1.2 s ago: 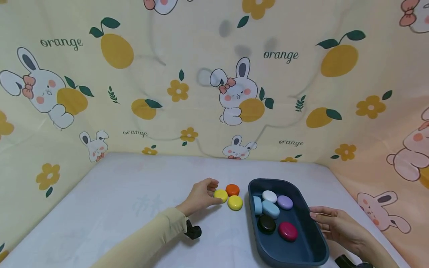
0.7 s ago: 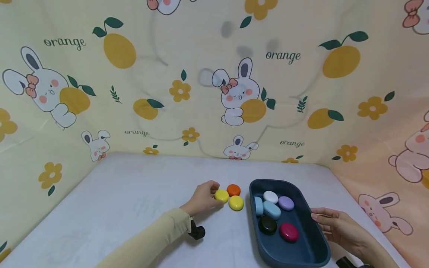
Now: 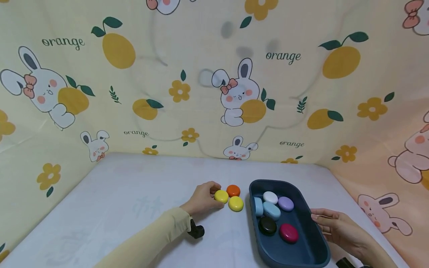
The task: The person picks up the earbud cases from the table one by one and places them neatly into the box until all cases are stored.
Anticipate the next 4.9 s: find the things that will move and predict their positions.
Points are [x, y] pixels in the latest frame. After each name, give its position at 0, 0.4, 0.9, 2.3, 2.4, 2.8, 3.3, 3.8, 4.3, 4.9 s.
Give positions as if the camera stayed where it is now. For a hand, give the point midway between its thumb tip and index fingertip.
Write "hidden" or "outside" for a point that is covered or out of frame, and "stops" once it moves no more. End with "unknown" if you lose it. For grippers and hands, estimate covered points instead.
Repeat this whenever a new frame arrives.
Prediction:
round yellow earbud case: [221, 197] [221, 195] [222, 188] [273, 217] [274, 217] [273, 219] [269, 239] [277, 253] stops
left hand: [227, 196] [227, 195] [228, 188] [279, 217] [280, 217] [280, 219] [276, 216] [241, 197] [240, 200] [242, 203]

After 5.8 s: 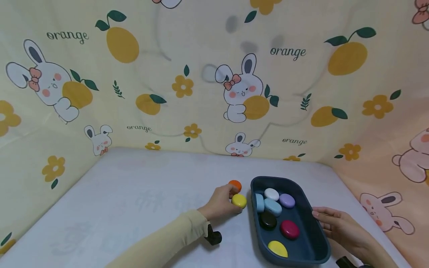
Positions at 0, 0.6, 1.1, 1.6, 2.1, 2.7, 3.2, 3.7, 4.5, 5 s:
round yellow earbud case: [239, 201] [238, 200] [237, 201] [234, 199] [245, 195] [261, 200] [268, 206] [272, 216] [263, 231] [263, 231]
left hand: [244, 200] [243, 199] [242, 202] [240, 199] [250, 194] [266, 200] [274, 206] [278, 215] [258, 195] [241, 186]

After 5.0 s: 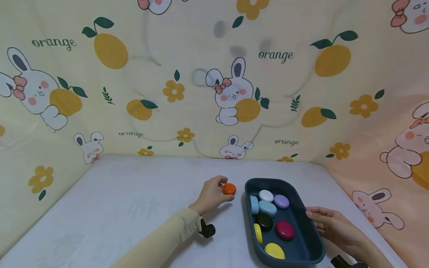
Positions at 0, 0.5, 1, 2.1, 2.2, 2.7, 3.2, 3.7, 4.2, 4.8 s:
round orange earbud case: [229, 189] [229, 190] [229, 189] [227, 184] [226, 184] [228, 184] [246, 191] [260, 202] [266, 208] [270, 213]
left hand: [235, 188] [234, 189] [233, 189] [230, 183] [229, 183] [232, 184] [250, 190] [265, 201] [271, 207] [274, 212]

